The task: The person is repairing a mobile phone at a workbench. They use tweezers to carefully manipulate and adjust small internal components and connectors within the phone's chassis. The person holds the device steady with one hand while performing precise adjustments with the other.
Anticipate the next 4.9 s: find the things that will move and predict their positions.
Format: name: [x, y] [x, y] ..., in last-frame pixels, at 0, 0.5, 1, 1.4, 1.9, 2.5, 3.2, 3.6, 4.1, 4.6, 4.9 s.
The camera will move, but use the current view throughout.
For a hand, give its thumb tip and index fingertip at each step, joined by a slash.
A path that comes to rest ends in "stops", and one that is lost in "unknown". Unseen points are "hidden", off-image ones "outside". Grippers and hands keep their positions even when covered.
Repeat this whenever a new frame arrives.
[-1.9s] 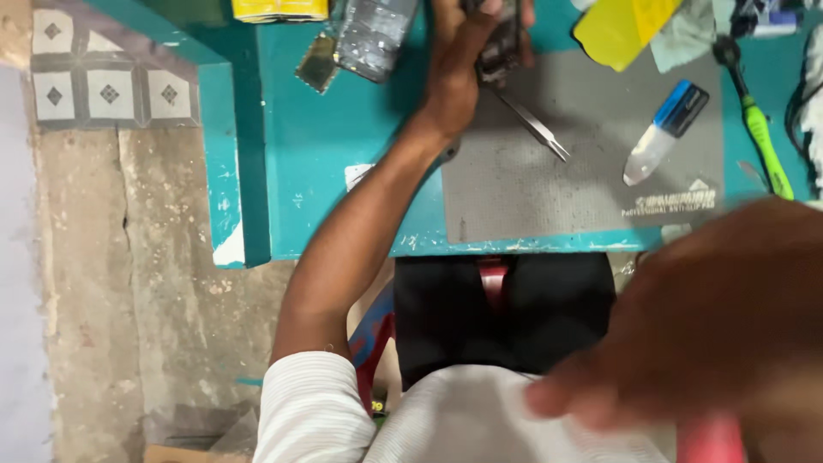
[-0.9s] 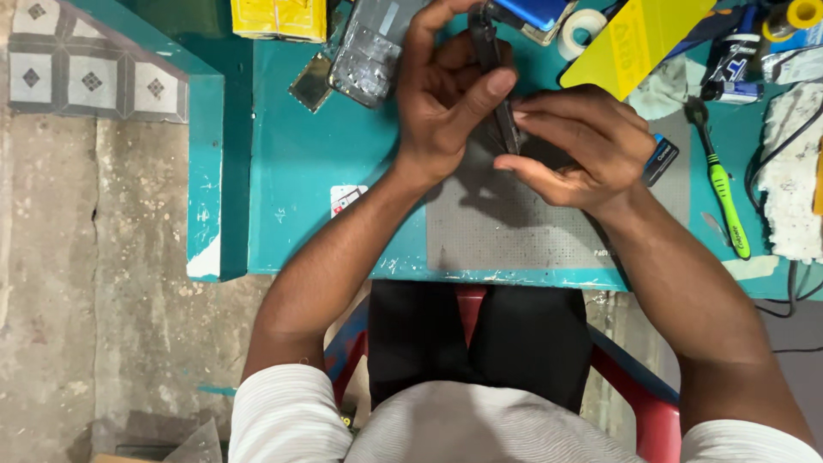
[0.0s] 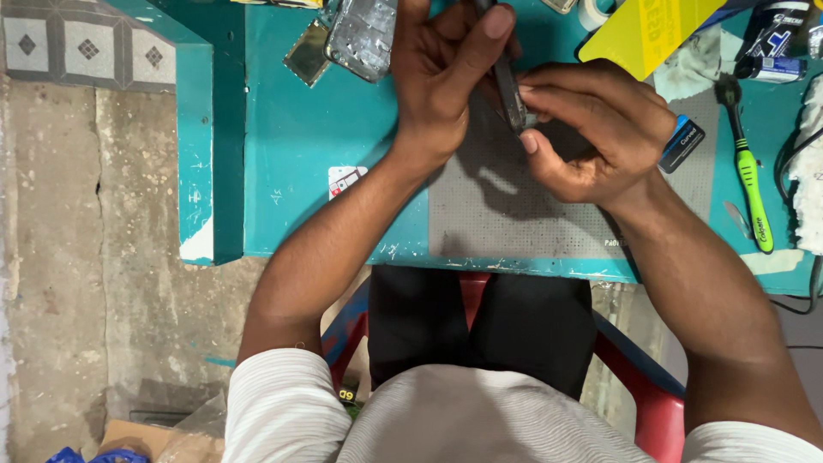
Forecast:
black opened mobile phone: [503, 58] [502, 69] [504, 76] [501, 75] [454, 66] [447, 72] [485, 84] [488, 82] [486, 85] [484, 87] [473, 73]
silver metal tweezers: [524, 151] [524, 151] [524, 151] [524, 151] [524, 151] [615, 65] [603, 176] [604, 177] [604, 182] [571, 208] [527, 214]
left hand: [494, 29]/outside [482, 36]/[496, 5] [469, 41]/[526, 29] [467, 44]/[530, 31] [412, 31]/[479, 35] [408, 45]/[477, 37] [462, 49]/[499, 65] [470, 53]/[506, 64] [478, 53]/[510, 67] [487, 54]/[501, 67] [497, 51]/[487, 81]
right hand: [517, 124]/[528, 88] [503, 134]/[519, 105] [486, 141]/[504, 115] [483, 143]/[503, 119] [521, 140]/[557, 125] [597, 83]/[586, 69] [516, 165]/[557, 135] [511, 163]/[551, 131] [511, 164]/[548, 135] [504, 143]/[524, 157] [500, 145]/[502, 148]

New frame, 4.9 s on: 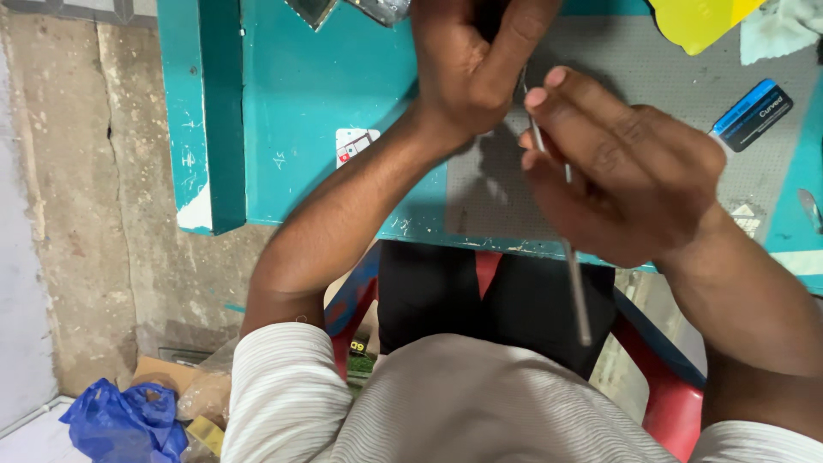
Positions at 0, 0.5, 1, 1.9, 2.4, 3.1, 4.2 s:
black opened mobile phone: [508, 26] [537, 25] [532, 17] outside outside outside outside
silver metal tweezers: [561, 216] [536, 194] [535, 189] [691, 167] [781, 152] [818, 99] [696, 166]
left hand: outside/[525, 35] outside/[512, 27] outside/[509, 11] [541, 21]/outside [551, 35]/outside [568, 41]/outside outside
right hand: [535, 127]/[538, 132] [550, 100]/[544, 138] [548, 99]/[544, 139] [618, 55]/[656, 70] [654, 44]/[714, 43] [655, 22]/[702, 5] [617, 57]/[655, 68]

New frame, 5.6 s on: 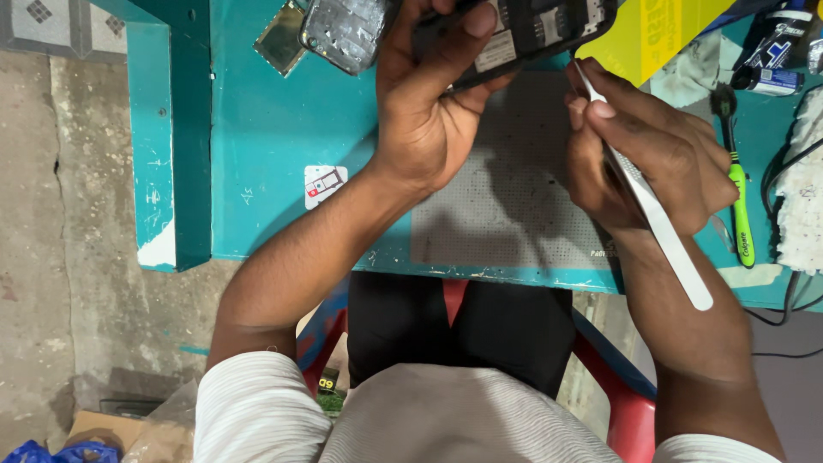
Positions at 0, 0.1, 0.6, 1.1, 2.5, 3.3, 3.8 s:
black opened mobile phone: [521, 31] [521, 32] [521, 38] [518, 44] [555, 13] [537, 10] outside
silver metal tweezers: [642, 188] [642, 187] [646, 189] [687, 166] [649, 169] [612, 156] [587, 73]
left hand: [467, 36]/[453, 30] [468, 36]/[453, 33] [474, 40]/[452, 43] [505, 63]/[473, 69] [490, 12]/outside [550, 55]/outside [528, 49]/outside
right hand: [570, 97]/[603, 109] [570, 97]/[603, 109] [573, 94]/[601, 104] [571, 79]/[585, 80] [584, 81]/[599, 76] [557, 83]/[564, 79] [555, 54]/[554, 54]

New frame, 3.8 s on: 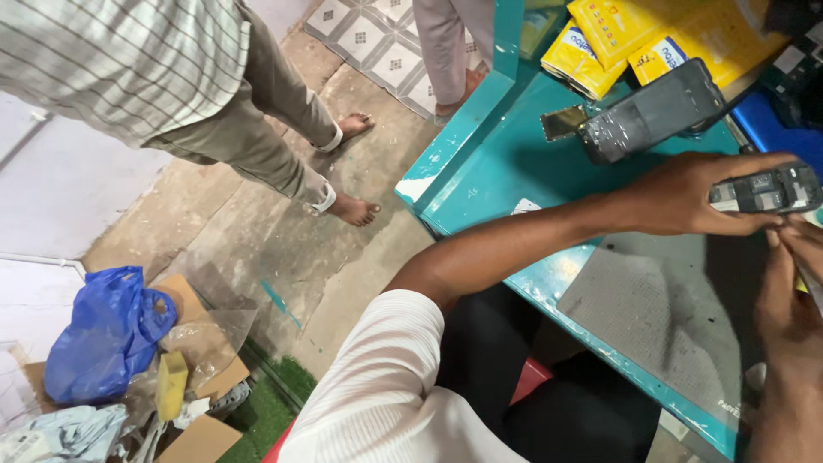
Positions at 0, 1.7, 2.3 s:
black opened mobile phone: [765, 190] [765, 213] hidden
left hand: [759, 234]/[797, 160] [797, 231]/[796, 212] unknown
right hand: [783, 247]/[784, 247] outside outside

